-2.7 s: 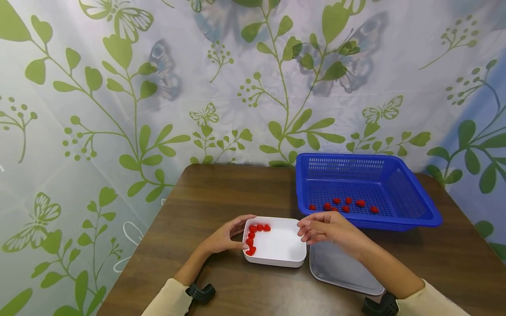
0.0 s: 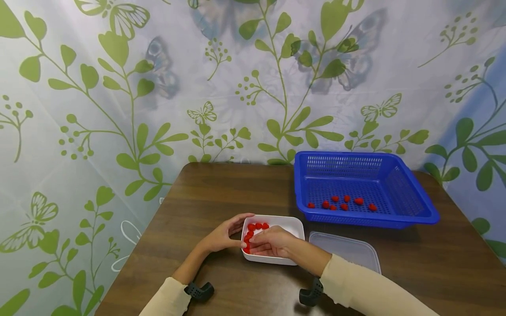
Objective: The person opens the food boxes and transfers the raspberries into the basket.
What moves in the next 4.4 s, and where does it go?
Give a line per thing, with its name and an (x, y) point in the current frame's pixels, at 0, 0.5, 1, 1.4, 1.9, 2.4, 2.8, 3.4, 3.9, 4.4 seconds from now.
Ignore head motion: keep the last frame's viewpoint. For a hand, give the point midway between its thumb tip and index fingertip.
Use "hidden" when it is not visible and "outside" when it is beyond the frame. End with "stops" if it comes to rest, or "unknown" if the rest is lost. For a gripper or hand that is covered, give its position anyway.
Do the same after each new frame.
red raspberry: (248, 246) (248, 245) (249, 242) (254, 239) (263, 233) (277, 222) (293, 213) (319, 199) (338, 186) (352, 187)
right hand: (253, 242) (251, 243) (254, 239) (257, 237) (267, 231) (281, 221) (297, 212) (326, 197) (346, 183) (361, 183)

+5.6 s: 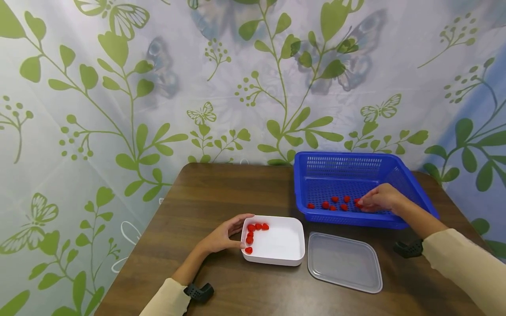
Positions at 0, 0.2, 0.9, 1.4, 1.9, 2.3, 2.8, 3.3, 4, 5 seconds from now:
right hand: (365, 204) (366, 199) (340, 193) (308, 216) (279, 231) (269, 237) (259, 242) (253, 241) (251, 245) (258, 234)

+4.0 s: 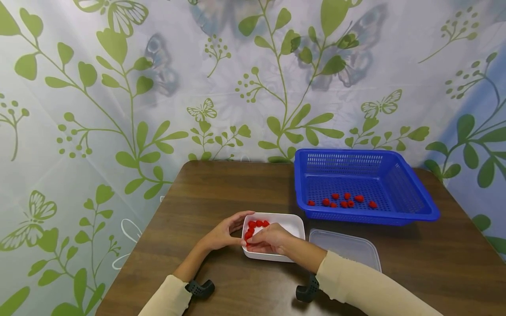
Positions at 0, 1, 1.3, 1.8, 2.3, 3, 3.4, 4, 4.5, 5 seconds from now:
red raspberry: (247, 236) (250, 231) (257, 225) (269, 214) (286, 204) (309, 191) (324, 184) (339, 180) (349, 179) (353, 180)
right hand: (251, 241) (258, 231) (264, 225) (276, 215) (294, 205) (317, 192) (332, 184) (346, 180) (356, 179) (361, 179)

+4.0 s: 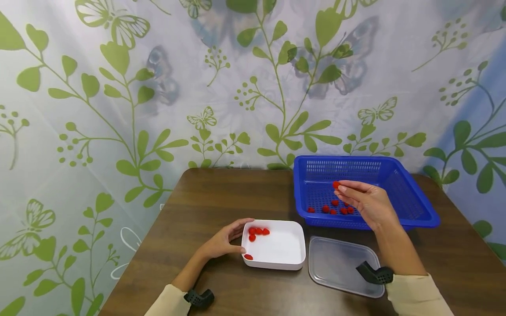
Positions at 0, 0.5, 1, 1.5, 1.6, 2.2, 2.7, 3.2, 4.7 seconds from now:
red raspberry: (337, 185) (346, 184) (350, 185) (352, 186) (353, 185) (359, 188) (365, 189) (366, 192) (371, 204)
right hand: (344, 186) (353, 184) (359, 184) (361, 185) (363, 185) (368, 187) (374, 189) (376, 190) (378, 187)

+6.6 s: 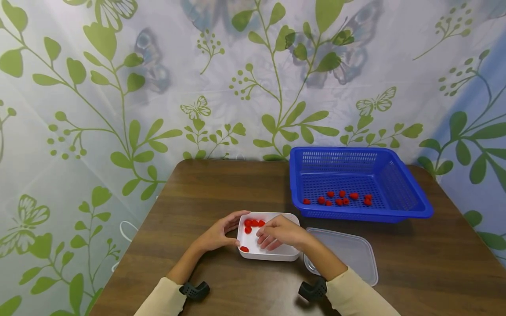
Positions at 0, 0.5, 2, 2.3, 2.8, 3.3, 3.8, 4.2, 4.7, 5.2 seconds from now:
red raspberry: (244, 249) (244, 249) (243, 248) (243, 248) (243, 248) (245, 246) (251, 234) (256, 226) (265, 216) (274, 206)
right hand: (262, 236) (253, 244) (246, 251) (245, 251) (246, 251) (248, 247) (255, 236) (260, 227) (268, 217) (277, 206)

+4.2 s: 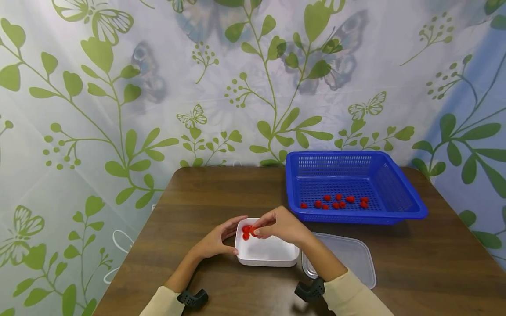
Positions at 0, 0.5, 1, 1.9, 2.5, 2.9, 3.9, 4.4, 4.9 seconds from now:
red raspberry: (253, 231) (262, 220) (270, 211) (301, 184) (321, 178) (329, 176) (319, 188) (318, 193) (302, 198)
right hand: (257, 232) (265, 221) (273, 210) (307, 183) (328, 178) (334, 175) (323, 187) (324, 189) (325, 178)

